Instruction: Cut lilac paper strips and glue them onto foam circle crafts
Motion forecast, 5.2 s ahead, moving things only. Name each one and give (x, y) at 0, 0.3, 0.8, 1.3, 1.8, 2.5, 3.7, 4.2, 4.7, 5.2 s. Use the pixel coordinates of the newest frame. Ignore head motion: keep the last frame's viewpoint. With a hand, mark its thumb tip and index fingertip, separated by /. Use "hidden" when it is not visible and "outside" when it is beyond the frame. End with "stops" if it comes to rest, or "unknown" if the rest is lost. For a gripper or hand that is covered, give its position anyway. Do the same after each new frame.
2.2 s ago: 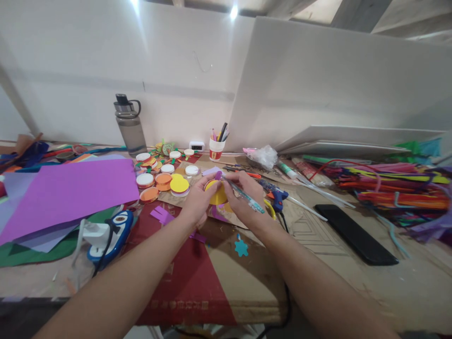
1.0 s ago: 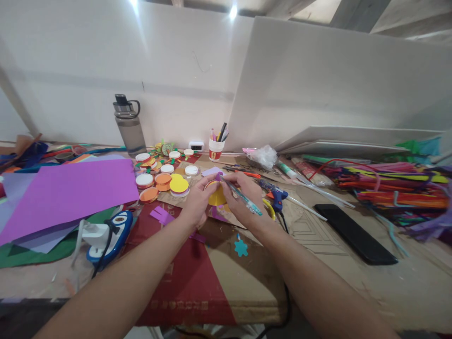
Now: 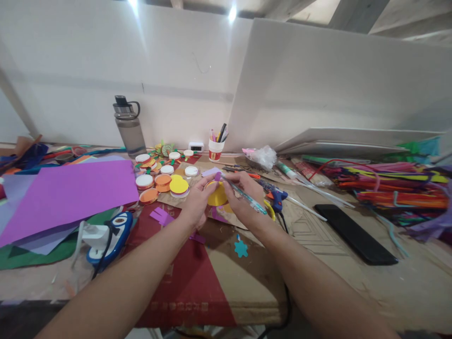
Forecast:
teal craft knife: (249, 199) (250, 197) (249, 199) (249, 200) (249, 199) (249, 199) (248, 200) (249, 200) (260, 195) (253, 201)
right hand: (225, 183)/(224, 181) (226, 182)/(225, 180) (225, 184)/(223, 181) (225, 184)/(223, 182) (224, 184)/(223, 181) (225, 183)/(223, 181) (225, 184)/(223, 181) (224, 183)/(223, 182) (231, 177)/(231, 174) (225, 181)/(223, 179)

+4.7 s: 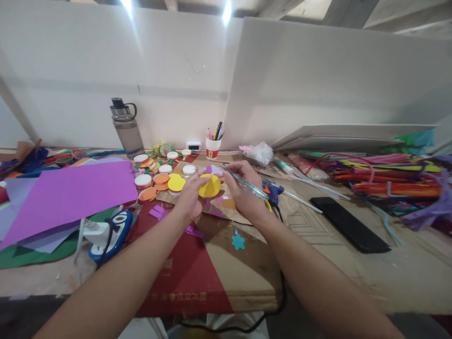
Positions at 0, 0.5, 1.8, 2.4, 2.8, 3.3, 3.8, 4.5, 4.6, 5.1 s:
teal craft knife: hidden hidden hidden (270, 179) (242, 191) (235, 203) stops
left hand: (213, 177)/(211, 172) (215, 178)/(213, 167) (214, 178)/(212, 169) (209, 179)/(206, 172) (204, 176)/(200, 169) (198, 173)/(204, 169) (204, 174)/(209, 170) (203, 173)/(206, 170) stops
right hand: (225, 172)/(226, 170) (220, 177)/(218, 175) (223, 173)/(225, 171) (231, 169)/(229, 165) (229, 186)/(226, 173) (235, 185)/(228, 181) (235, 166)/(232, 162) (220, 172)/(215, 174) (225, 168)/(221, 170) (219, 172)/(215, 177)

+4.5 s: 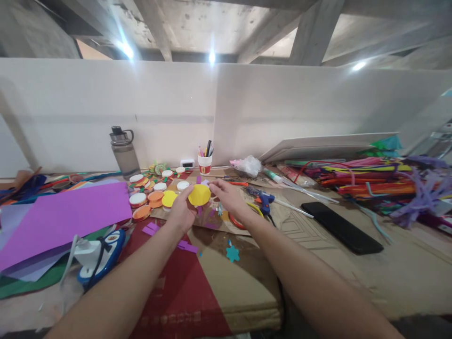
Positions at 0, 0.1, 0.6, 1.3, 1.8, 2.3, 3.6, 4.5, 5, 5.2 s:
yellow foam circle craft with purple tabs: (199, 195) (197, 194) (198, 192) (204, 190) (204, 191) (203, 194) (200, 192) (202, 195) (182, 184) (185, 186)
left hand: (195, 186)/(198, 183) (193, 186)/(196, 183) (192, 185)/(197, 183) (197, 185)/(200, 184) (197, 185)/(200, 185) (197, 185)/(201, 187) (194, 183)/(196, 185) (202, 189)/(203, 188) (182, 180)/(181, 178) (184, 181)/(183, 179)
right hand: (210, 185)/(207, 187) (215, 181)/(212, 183) (210, 185)/(207, 190) (211, 187)/(208, 182) (209, 185)/(209, 188) (211, 182)/(210, 190) (205, 190)/(203, 186) (209, 190)/(207, 193) (216, 199)/(213, 200) (219, 210)/(216, 211)

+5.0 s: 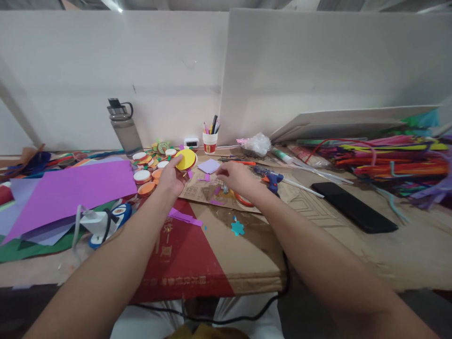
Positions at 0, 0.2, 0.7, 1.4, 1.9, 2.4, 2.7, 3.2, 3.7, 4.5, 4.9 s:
yellow foam circle craft with purple tabs: (185, 160) (187, 162) (191, 159) (163, 144) (174, 151) (177, 151) (191, 168) (199, 183) (201, 174) (203, 178) (204, 181)
left hand: (185, 156)/(183, 153) (187, 157)/(185, 155) (188, 155)/(187, 153) (157, 139)/(160, 139) (171, 145)/(170, 144) (175, 147)/(173, 147) (196, 163)/(191, 163) (199, 184)/(196, 181) (206, 174)/(200, 168) (208, 174)/(204, 175) (204, 174)/(202, 178)
right hand: (220, 176)/(217, 178) (223, 188)/(219, 189) (222, 170)/(220, 168) (212, 173)/(209, 172) (187, 223)/(182, 217) (186, 218)/(184, 218) (185, 220)/(184, 221) (186, 212)/(183, 215) (212, 167)/(213, 161) (210, 175)/(210, 177) (210, 177)/(210, 181)

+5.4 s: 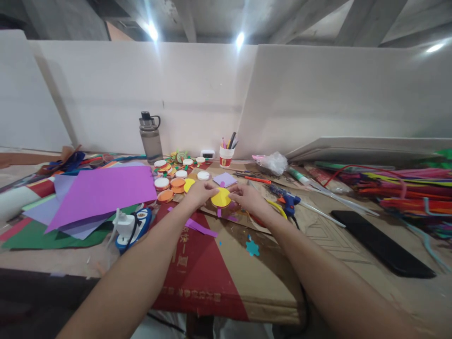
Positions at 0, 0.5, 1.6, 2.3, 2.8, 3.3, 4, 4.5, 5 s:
large bright purple paper sheet: (107, 192) (107, 192) (107, 192) (107, 192) (110, 190) (116, 175) (99, 179) stops
left hand: (219, 191)/(216, 193) (217, 194)/(214, 195) (213, 187)/(213, 191) (218, 170)/(218, 171) (243, 200)/(247, 198) (236, 193)/(240, 189) (229, 188)/(231, 185) (222, 181)/(223, 173) (225, 183)/(229, 177)
right hand: (228, 195)/(226, 195) (228, 195)/(228, 193) (215, 198)/(212, 198) unknown

